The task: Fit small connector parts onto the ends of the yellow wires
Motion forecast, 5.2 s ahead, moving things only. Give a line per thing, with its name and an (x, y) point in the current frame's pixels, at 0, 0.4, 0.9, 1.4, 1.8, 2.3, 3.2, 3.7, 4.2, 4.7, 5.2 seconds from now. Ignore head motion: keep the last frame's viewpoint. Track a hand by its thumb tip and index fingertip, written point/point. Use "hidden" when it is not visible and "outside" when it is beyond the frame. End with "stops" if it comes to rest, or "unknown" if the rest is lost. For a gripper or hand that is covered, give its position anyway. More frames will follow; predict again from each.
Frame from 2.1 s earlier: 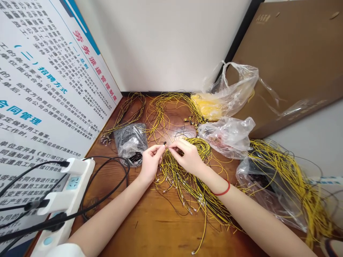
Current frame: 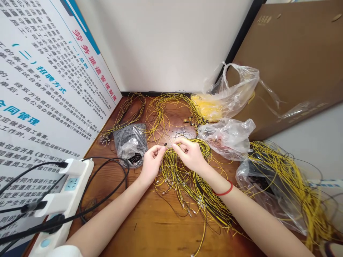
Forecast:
right hand: (173, 145)/(173, 149) (174, 144)/(175, 151) (173, 145)/(173, 150) (171, 147)/(169, 149) (168, 151)/(172, 152) (167, 155)/(168, 157) (169, 153)/(166, 155) (168, 151)/(167, 153) (169, 150)/(171, 155) (167, 152)/(165, 152) (169, 151)/(168, 154)

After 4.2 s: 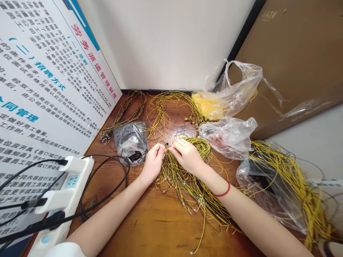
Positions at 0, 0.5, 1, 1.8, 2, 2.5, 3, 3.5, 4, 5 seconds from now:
right hand: (169, 148)/(171, 153) (168, 151)/(166, 151) (169, 150)/(168, 152) (171, 146)/(171, 149) (172, 146)/(172, 148) (171, 146)/(171, 149) (171, 146)/(167, 147) (171, 146)/(170, 148) stops

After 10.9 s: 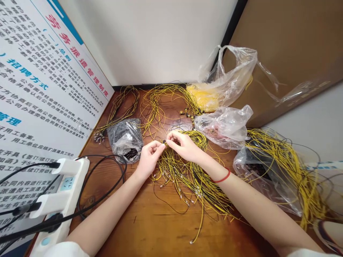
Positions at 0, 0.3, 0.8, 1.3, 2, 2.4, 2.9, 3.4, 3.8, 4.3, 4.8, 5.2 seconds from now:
yellow and black wire lead: (160, 161) (160, 162) (160, 161) (160, 161) (159, 160) (157, 161) (160, 161) (160, 161) (162, 141) (167, 137) (167, 138) (159, 161)
left hand: (168, 145)/(164, 152) (169, 145)/(164, 153) (169, 145)/(163, 153) (169, 146)/(164, 153) (165, 143)/(165, 147) (167, 144)/(165, 144) (170, 145)/(168, 147) (169, 145)/(168, 143) (163, 139)/(162, 139) (163, 139)/(162, 138) (165, 141)/(163, 140) (168, 143)/(164, 141)
right hand: (167, 141)/(168, 143) (166, 141)/(168, 143) (166, 143)/(167, 144) (166, 142)/(168, 145) (167, 138)/(167, 138) (162, 142)/(163, 142) (170, 140)/(171, 144) (168, 143)/(170, 147) (179, 135)/(180, 139) (190, 132)/(192, 135) (196, 128)/(197, 130) (156, 173)/(159, 175)

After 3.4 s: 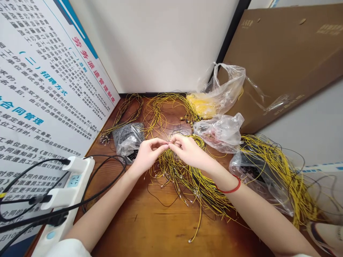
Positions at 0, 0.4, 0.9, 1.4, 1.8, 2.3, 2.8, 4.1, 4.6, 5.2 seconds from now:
small black connector: (169, 143) hidden hidden hidden hidden hidden hidden (160, 140) stops
yellow and black wire lead: (162, 161) (164, 143) (168, 139) (169, 140) (160, 161) (165, 149) (167, 144) (166, 145) (165, 140) (168, 144)
left hand: (170, 146)/(169, 145) (165, 141)/(163, 141) (165, 140)/(164, 140) (166, 142)/(165, 142) (170, 144)/(165, 142) (170, 145)/(169, 143) (167, 142)/(165, 141) (161, 138)/(158, 138) (164, 139)/(158, 139) (163, 140)/(161, 139)
right hand: (169, 144)/(171, 148) (179, 137)/(180, 141) (189, 135)/(191, 138) (195, 131)/(195, 133) (158, 172)/(160, 174) (170, 142)/(172, 147) (175, 139)/(176, 144) (171, 147)/(171, 151) (167, 129)/(167, 134) (174, 144)/(174, 147)

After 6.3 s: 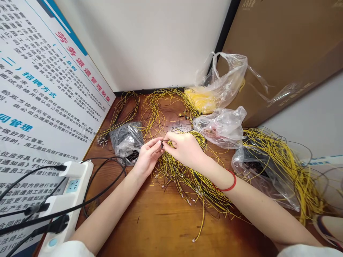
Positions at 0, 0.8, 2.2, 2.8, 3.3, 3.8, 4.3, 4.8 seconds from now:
left hand: (162, 142)/(162, 139) (161, 141)/(161, 139) (163, 144)/(157, 142) (164, 145)/(156, 145) (163, 144)/(157, 141) (163, 144)/(156, 143) (162, 142)/(160, 140) (165, 146)/(161, 141)

